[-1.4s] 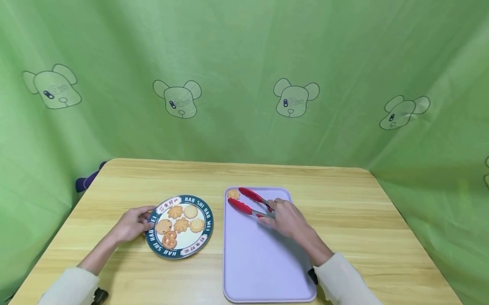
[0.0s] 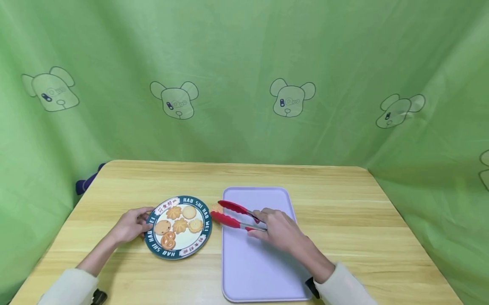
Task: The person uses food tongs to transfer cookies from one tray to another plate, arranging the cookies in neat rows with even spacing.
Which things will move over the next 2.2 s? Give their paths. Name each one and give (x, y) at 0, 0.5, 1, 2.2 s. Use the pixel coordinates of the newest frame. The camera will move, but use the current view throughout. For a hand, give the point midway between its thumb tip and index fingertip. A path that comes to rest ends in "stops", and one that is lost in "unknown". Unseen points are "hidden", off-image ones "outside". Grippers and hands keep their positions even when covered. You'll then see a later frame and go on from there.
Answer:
red-tipped metal food tongs: (244, 219) (227, 237) (216, 243) (307, 214)
golden flower-shaped cookie: (217, 209) (195, 230) (185, 238) (184, 241)
right hand: (263, 222) (245, 239) (233, 245) (319, 218)

